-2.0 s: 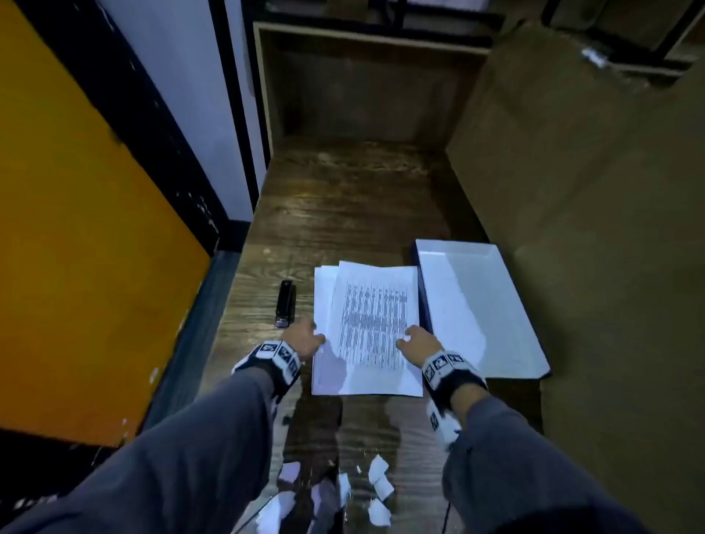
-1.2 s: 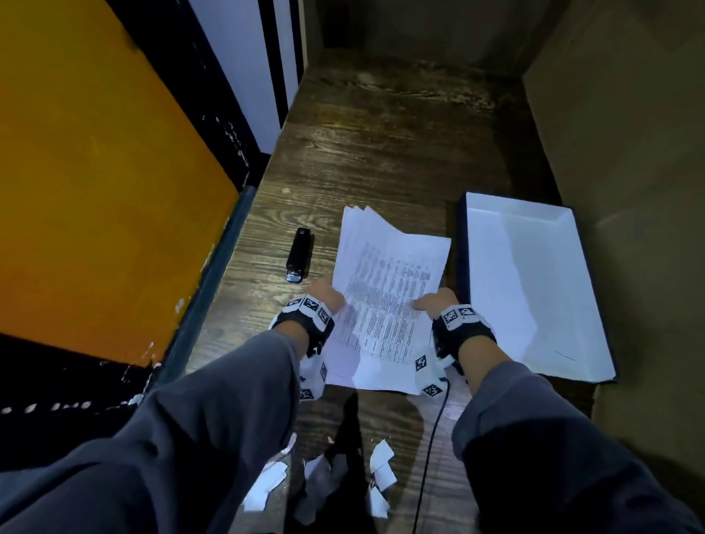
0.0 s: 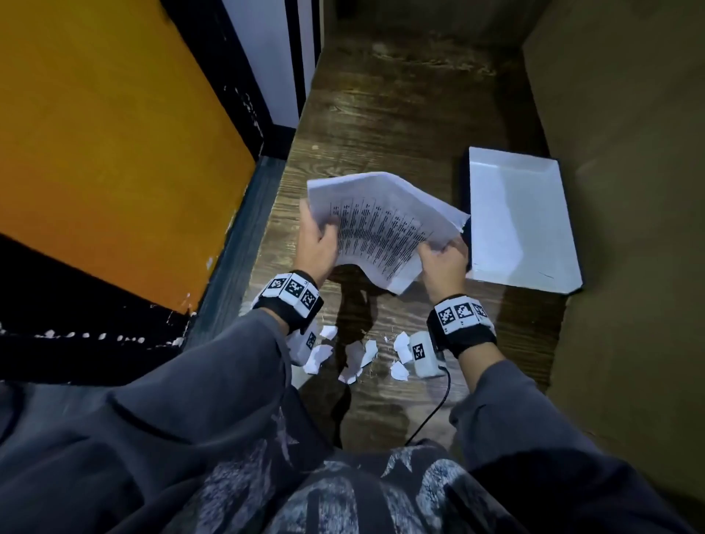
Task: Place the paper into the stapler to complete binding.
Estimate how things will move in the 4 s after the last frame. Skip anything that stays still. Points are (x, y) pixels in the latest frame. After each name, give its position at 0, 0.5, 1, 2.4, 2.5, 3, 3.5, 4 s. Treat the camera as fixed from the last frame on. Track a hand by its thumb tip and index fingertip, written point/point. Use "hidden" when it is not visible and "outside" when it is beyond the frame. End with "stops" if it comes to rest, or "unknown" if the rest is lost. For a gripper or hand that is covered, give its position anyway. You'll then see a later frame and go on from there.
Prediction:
stack of printed paper sheets: (381, 228) (384, 201) (369, 209) (286, 253) (285, 250) (325, 197) (330, 194) (324, 197)
black stapler: hidden hidden hidden (333, 194) (338, 196) (361, 99) (339, 101) (331, 103)
left hand: (333, 220)/(330, 197) (329, 202)/(326, 176) (319, 206)/(311, 182) (247, 219)/(245, 209) (247, 216)/(245, 203) (304, 179)/(302, 151) (323, 190)/(319, 152) (311, 194)/(312, 157)
right hand: (420, 244)/(425, 229) (425, 214)/(429, 196) (411, 223)/(413, 209) (322, 197)/(351, 185) (332, 193)/(351, 188) (350, 82)/(363, 82) (323, 81)/(330, 89) (324, 72)/(316, 98)

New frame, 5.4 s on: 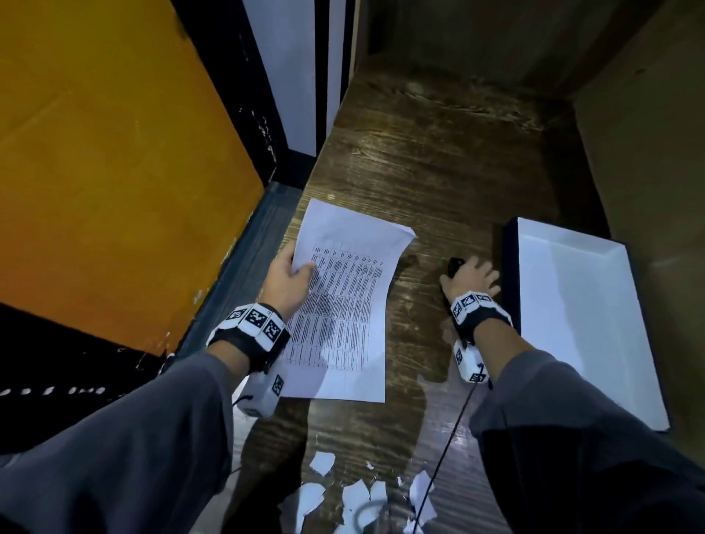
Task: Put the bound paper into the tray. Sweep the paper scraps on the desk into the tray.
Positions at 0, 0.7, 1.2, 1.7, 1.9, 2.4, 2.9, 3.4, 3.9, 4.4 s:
stack of printed paper sheets: (339, 303) (487, 248) (578, 315) (557, 308) (553, 309) (566, 310) stops
left hand: (313, 262)/(315, 242) (427, 306)/(418, 267) (550, 348)/(532, 325) (543, 330)/(521, 310) (547, 321)/(521, 309) (573, 351)/(548, 305) unknown
right hand: (445, 278)/(470, 265) (514, 302)/(523, 283) (645, 352)/(636, 335) (619, 346)/(624, 324) (605, 345)/(624, 326) (610, 349)/(626, 338) unknown

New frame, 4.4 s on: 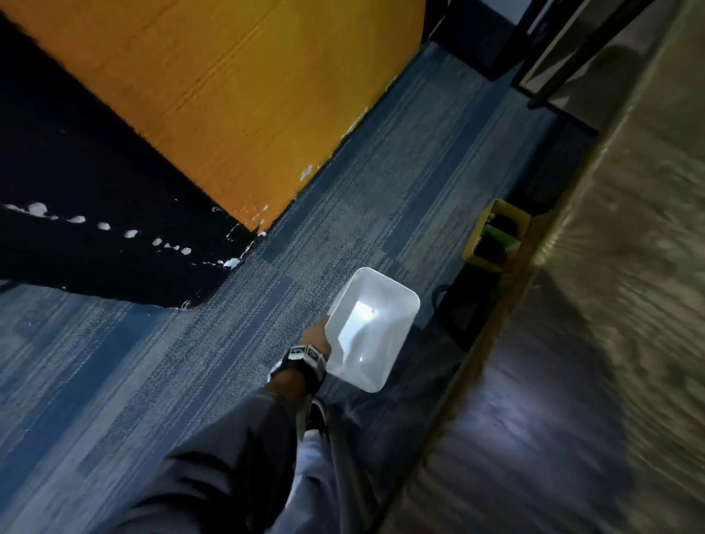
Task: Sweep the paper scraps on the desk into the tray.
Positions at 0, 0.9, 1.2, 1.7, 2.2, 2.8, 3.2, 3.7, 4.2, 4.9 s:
white plastic bin: hidden hidden (310, 415) (321, 421) (323, 433) (323, 436) (324, 434) (327, 430) (329, 444) (331, 441)

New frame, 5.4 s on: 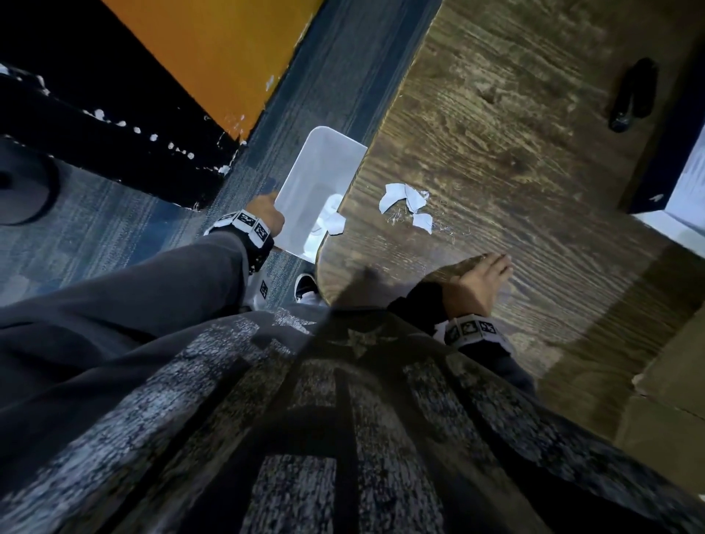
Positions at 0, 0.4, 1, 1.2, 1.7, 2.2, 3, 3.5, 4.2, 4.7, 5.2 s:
white plastic bin: (318, 192) (321, 192) (316, 190) (317, 187) (322, 183) (325, 180) (321, 186) (323, 171) (326, 177) (326, 166) (323, 174)
torn white paper scraps: (404, 206) (406, 206) (405, 204) (405, 204) (395, 192) (374, 179) (375, 178) (342, 166) (329, 207) (331, 177) (315, 181)
left hand: (269, 217)/(282, 198) (274, 219)/(290, 200) (268, 214)/(285, 194) (269, 211)/(283, 192) (272, 208)/(287, 190) (280, 215)/(295, 199) (270, 213)/(290, 193) (274, 207)/(291, 190) (275, 206)/(295, 189) (277, 197)/(298, 185) (269, 199)/(289, 183)
right hand: (468, 284)/(500, 257) (366, 266)/(389, 240) (340, 235)/(340, 211) (448, 247)/(474, 218) (368, 247)/(397, 207) (317, 235)/(334, 195) (411, 255)/(456, 228) (315, 228)/(333, 187) (444, 190)/(479, 180) (317, 193)/(346, 172) (395, 209)/(393, 202)

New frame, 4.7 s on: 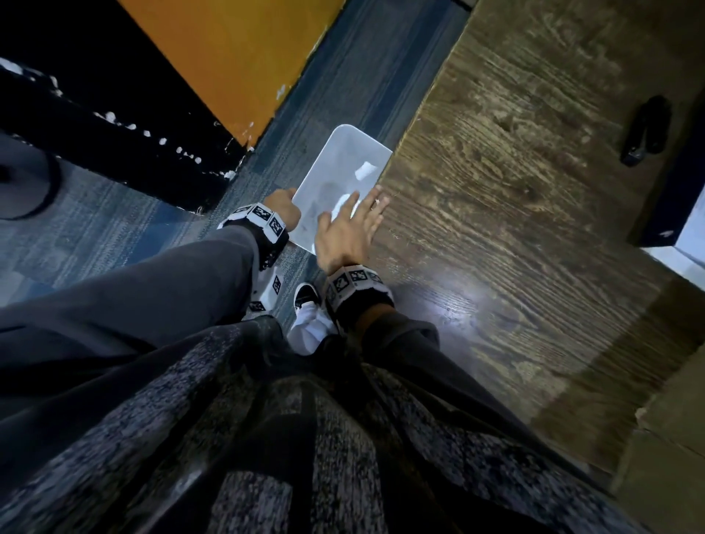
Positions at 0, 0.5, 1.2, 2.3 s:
torn white paper scraps: (348, 198) (340, 210) stops
left hand: (290, 213)/(310, 202) (282, 215)/(302, 199) (286, 214)/(302, 201) (287, 204)/(302, 191)
right hand: (330, 212)/(361, 191) (411, 234)/(407, 225) (303, 240)/(311, 212) (300, 232)/(316, 212)

